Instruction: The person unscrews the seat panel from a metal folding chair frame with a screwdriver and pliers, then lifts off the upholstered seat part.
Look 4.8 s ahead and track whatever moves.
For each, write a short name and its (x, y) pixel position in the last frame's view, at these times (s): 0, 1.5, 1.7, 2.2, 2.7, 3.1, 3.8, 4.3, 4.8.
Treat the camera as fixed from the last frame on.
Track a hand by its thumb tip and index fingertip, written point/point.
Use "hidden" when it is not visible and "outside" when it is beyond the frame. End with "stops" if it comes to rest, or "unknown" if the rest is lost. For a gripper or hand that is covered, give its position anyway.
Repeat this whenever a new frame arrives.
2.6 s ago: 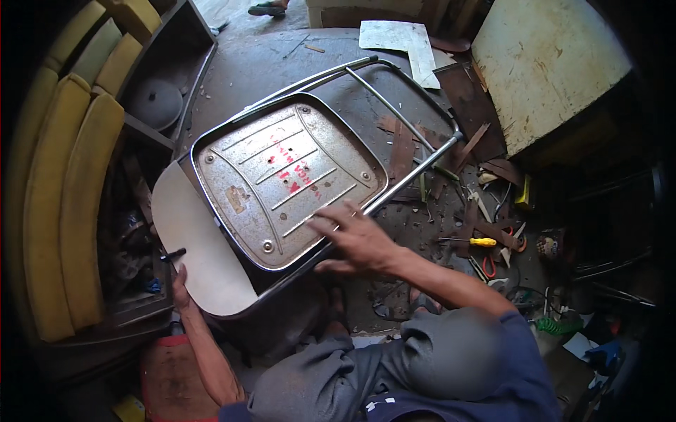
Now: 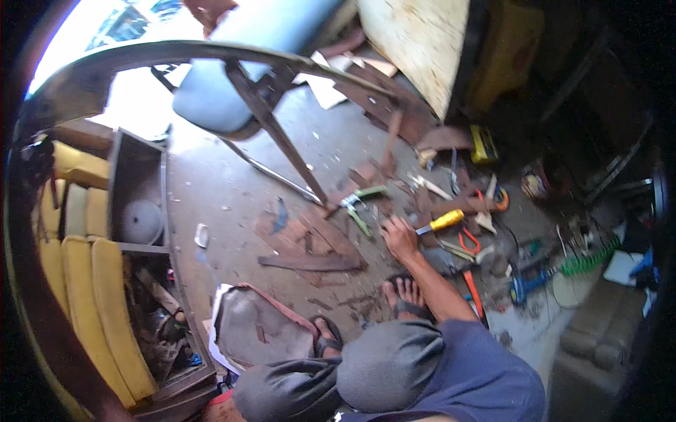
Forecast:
metal folding chair with blue padded seat: hidden (169, 116) (165, 134) (171, 138) (159, 150) (162, 158) (178, 176) (149, 193) (190, 167)
right hand: (382, 232)/(384, 225) (285, 122)/(291, 109) (284, 123)/(284, 110) (265, 109)/(257, 90) (235, 133)/(225, 115) (242, 128)/(227, 113) (284, 133)/(277, 113) (390, 243)/(389, 240) (431, 233)/(431, 219)

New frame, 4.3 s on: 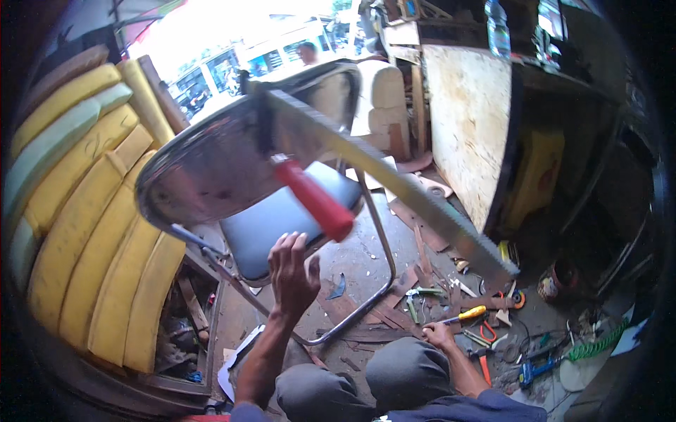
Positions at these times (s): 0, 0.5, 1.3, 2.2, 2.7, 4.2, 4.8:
metal folding chair with blue padded seat: (287, 216) (313, 216) (298, 213) (333, 214) (302, 246) stops
yellow-handled screwdriver: (466, 314) (481, 308) (427, 302) (528, 285) (422, 309) (293, 278) hidden
left hand: (312, 258)/(300, 238) (339, 213)/(344, 190) (328, 219)/(342, 189) (302, 247)/(291, 209) (289, 282)/(267, 262) (290, 274)/(281, 271) (287, 276)/(279, 270)
right hand: (424, 330)/(423, 329) (459, 325)/(462, 314) (397, 321)/(404, 320) (501, 301)/(514, 299) (431, 348)/(435, 325) (332, 296)/(330, 294) (334, 290)/(330, 282)

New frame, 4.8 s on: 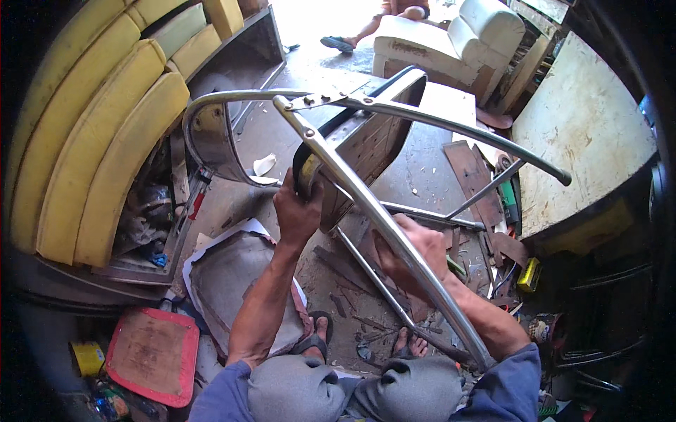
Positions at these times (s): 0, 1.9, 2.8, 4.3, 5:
yellow-handled screwdriver: hidden (374, 225) hidden (432, 261) (422, 266)
left hand: (319, 181)/(310, 167) (350, 202)/(352, 195) (349, 191)/(356, 185) (317, 173)/(317, 161) (314, 173)/(318, 161)
right hand: (381, 235)/(380, 219) (381, 243)/(387, 219) (392, 252)/(395, 223) (431, 274)/(432, 262) (422, 279)/(423, 267)

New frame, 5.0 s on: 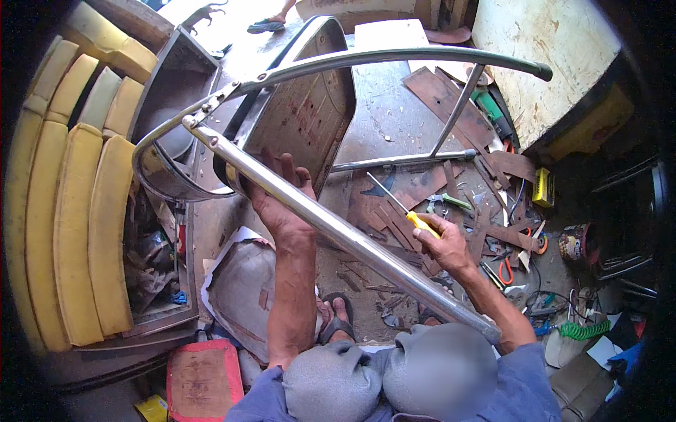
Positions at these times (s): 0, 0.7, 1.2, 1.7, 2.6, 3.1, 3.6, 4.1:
metal folding chair with blue padded seat: (290, 116) (284, 128) (284, 128) (278, 133) stops
yellow-handled screwdriver: (413, 217) (412, 210) (349, 223) (341, 223) (341, 215) (346, 214) (350, 209) (350, 215)
left hand: (250, 173)/(253, 157) (373, 208)/(373, 213) (297, 224)/(291, 227) (297, 215)/(288, 206) (299, 215)/(286, 204) (312, 208)/(315, 210) (314, 204)/(316, 206) (313, 202)/(318, 199)
right hand: (416, 232)/(415, 218) (414, 221)/(413, 214) (356, 228)/(353, 223) (348, 227)/(345, 224) (349, 219)/(350, 210) (349, 220)/(354, 205) (363, 218)/(362, 205) (366, 224)/(362, 212)

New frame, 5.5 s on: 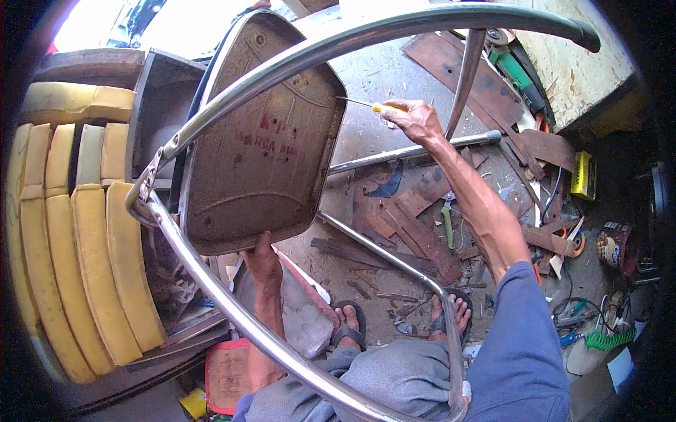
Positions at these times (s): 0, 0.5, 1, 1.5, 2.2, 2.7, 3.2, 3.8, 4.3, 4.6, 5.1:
yellow-handled screwdriver: (379, 108) (377, 108) (380, 100) (376, 100) (370, 99) (382, 98) (392, 97) (394, 93) (392, 93) (340, 91) (372, 131)
right hand: (383, 111)/(384, 105) (383, 109)/(383, 108) (392, 101)/(387, 95) (373, 98)/(375, 93) (375, 102)/(379, 88) (371, 100)/(374, 98) (371, 95)/(372, 92) (357, 92)/(362, 94) (351, 91)/(348, 87) (345, 99)/(347, 94) (337, 95)/(346, 101)

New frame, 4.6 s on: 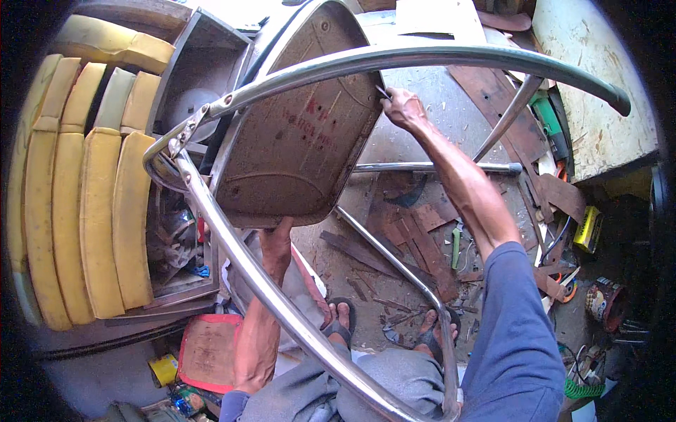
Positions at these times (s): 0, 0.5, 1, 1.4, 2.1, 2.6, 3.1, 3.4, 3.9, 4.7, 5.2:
metal folding chair with blue padded seat: (302, 121) (304, 120) (301, 124) (305, 122) (331, 107) (307, 134) (330, 124) (328, 124) (325, 124) (341, 122) (331, 124)
yellow-handled screwdriver: (386, 94) (404, 140) (404, 144) (413, 174) (452, 303) (476, 139) (438, 112) (433, 109) (441, 109) (450, 107) (455, 99)
left hand: (293, 215)/(280, 203) (292, 214)/(282, 198) (289, 215)/(280, 201) (292, 213)/(269, 193) (253, 213)/(254, 205) (289, 1)/outside (405, 19)/(364, 28) (399, 17)/(363, 25) (403, 19)/(361, 30) (407, 19)/(371, 19) (413, 15)/(374, 20)
right hand: (388, 102)/(390, 99) (381, 97)/(387, 104) (373, 96)/(381, 100) (388, 130)/(395, 131) (459, 312)/(457, 295) (486, 160)/(482, 133) (456, 127)/(446, 108) (452, 125)/(442, 109) (462, 113)/(440, 106) (456, 126)/(454, 99) (455, 112)/(474, 91)

